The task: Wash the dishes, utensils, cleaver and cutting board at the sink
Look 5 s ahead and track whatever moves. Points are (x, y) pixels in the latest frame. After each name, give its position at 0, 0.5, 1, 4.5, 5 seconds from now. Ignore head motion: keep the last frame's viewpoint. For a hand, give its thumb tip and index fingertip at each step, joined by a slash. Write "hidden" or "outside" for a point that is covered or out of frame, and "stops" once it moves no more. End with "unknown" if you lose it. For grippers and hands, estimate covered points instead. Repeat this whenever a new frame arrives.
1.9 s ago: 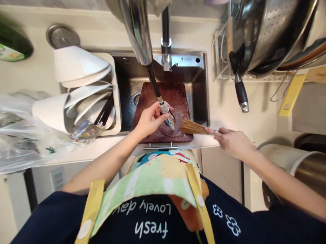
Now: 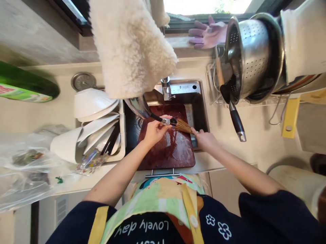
chrome pull-out faucet spray head: (169, 122) (169, 120) (168, 122) (161, 120) (165, 114)
bamboo scrubbing brush: (186, 127) (184, 120) (188, 126) (170, 98) (184, 115)
left hand: (171, 125)/(170, 119) (172, 124)/(171, 118) (171, 124)/(171, 118) (166, 124)/(165, 118) (170, 118)/(169, 111)
right hand: (201, 135)/(194, 125) (193, 130)/(190, 123) (195, 133)/(192, 128) (173, 101)/(174, 96) (188, 125)/(189, 119)

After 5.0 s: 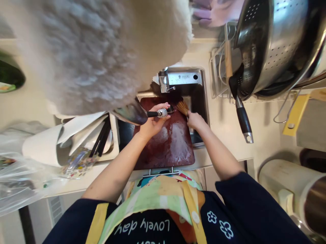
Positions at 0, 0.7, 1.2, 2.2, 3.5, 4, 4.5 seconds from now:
chrome pull-out faucet spray head: (165, 112) (162, 113) (163, 113) (166, 111) (149, 109) (154, 108) (166, 105)
bamboo scrubbing brush: (183, 110) (184, 109) (188, 104) (183, 106) (166, 108) (178, 104) (167, 113)
left hand: (171, 117)/(169, 108) (168, 116)/(166, 109) (168, 117)/(166, 110) (172, 117)/(169, 108) (157, 115)/(154, 106) (161, 112)/(157, 105) (172, 112)/(167, 103)
right hand: (188, 122)/(189, 114) (190, 119)/(189, 111) (193, 113)/(190, 106) (190, 117)/(187, 110) (172, 118)/(171, 109) (176, 118)/(176, 109) (174, 119)/(173, 111)

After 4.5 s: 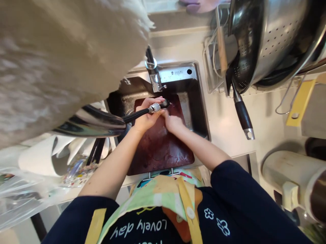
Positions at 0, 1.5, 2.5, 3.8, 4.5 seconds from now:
chrome pull-out faucet spray head: (158, 106) (137, 118) (138, 116) (144, 130) (151, 135)
bamboo scrubbing brush: (163, 113) (158, 118) (163, 110) (173, 129) (175, 142)
left hand: (166, 113)/(160, 104) (140, 123)/(140, 113) (145, 121)/(143, 111) (150, 139)/(149, 128) (158, 145)/(156, 134)
right hand: (171, 119)/(169, 110) (167, 128)/(162, 117) (169, 126)/(164, 114) (188, 145)/(179, 130) (194, 151)/(185, 136)

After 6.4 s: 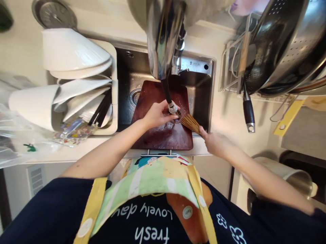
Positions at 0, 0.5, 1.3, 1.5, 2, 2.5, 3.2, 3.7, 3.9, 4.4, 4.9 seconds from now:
chrome pull-out faucet spray head: (174, 110) (175, 117) (152, 124) (145, 122) (141, 112) (137, 94) (138, 88) (139, 75) (141, 95) (144, 99) (150, 95)
bamboo scrubbing brush: (193, 125) (195, 137) (148, 139) (158, 136) (144, 140) (143, 111) (156, 87) (154, 83) (164, 96) (172, 105) (156, 110)
left hand: (178, 118)/(178, 109) (181, 128)/(178, 118) (154, 135)/(152, 124) (147, 133)/(143, 123) (143, 125)/(138, 117) (139, 103)/(139, 95) (142, 88)/(141, 83) (146, 79)/(144, 72) (142, 98)/(145, 92) (148, 106)/(147, 99) (154, 101)/(155, 93)
right hand: (208, 139)/(200, 125) (215, 155)/(204, 139) (170, 146)/(158, 133) (176, 147)/(164, 132) (167, 147)/(153, 134) (163, 123)/(154, 111) (160, 100)/(157, 92) (163, 97)/(159, 89) (175, 108)/(169, 98) (183, 122)/(177, 109) (173, 118)/(168, 107)

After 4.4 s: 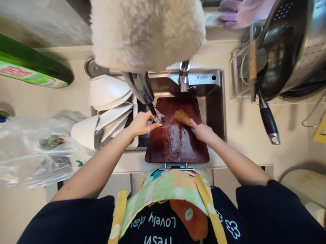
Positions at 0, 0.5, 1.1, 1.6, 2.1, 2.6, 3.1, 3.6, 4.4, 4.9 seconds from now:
chrome pull-out faucet spray head: (159, 119) (164, 114) (156, 102) (175, 102) (182, 106) (178, 113) (183, 120) (188, 121) (180, 124) (174, 128)
bamboo scrubbing brush: (184, 119) (170, 125) (161, 104) (196, 104) (192, 105) (189, 119) (208, 135) (205, 128) (211, 126) (193, 132)
left hand: (163, 125)/(162, 118) (168, 119)/(168, 112) (161, 105)/(160, 98) (181, 106)/(178, 99) (187, 112)/(185, 104) (182, 119)/(181, 111) (187, 125)/(185, 119) (192, 128)/(191, 120) (184, 132)/(184, 123) (178, 135)/(176, 126)
right hand: (196, 135)/(190, 122) (187, 131)/(180, 120) (170, 114)/(167, 104) (197, 119)/(197, 109) (197, 119)/(196, 109) (201, 129)/(197, 118) (227, 152)/(215, 134) (220, 143)/(213, 128) (222, 143)/(222, 132) (204, 150)/(200, 135)

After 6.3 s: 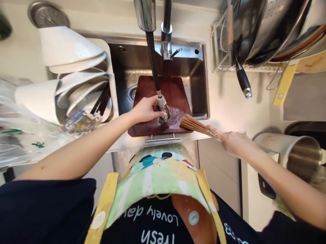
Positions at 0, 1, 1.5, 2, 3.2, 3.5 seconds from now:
chrome pull-out faucet spray head: (163, 106) (138, 92) hidden hidden (168, 77) (168, 82)
bamboo scrubbing brush: (197, 126) (156, 105) (160, 75) (148, 75) (183, 84) (187, 85)
left hand: (169, 116)/(166, 107) (140, 101)/(138, 95) unknown
right hand: (224, 141)/(207, 126) (176, 113)/(167, 103) (164, 89)/(158, 82) (159, 87)/(154, 79) (190, 100)/(187, 92) (196, 104)/(193, 95)

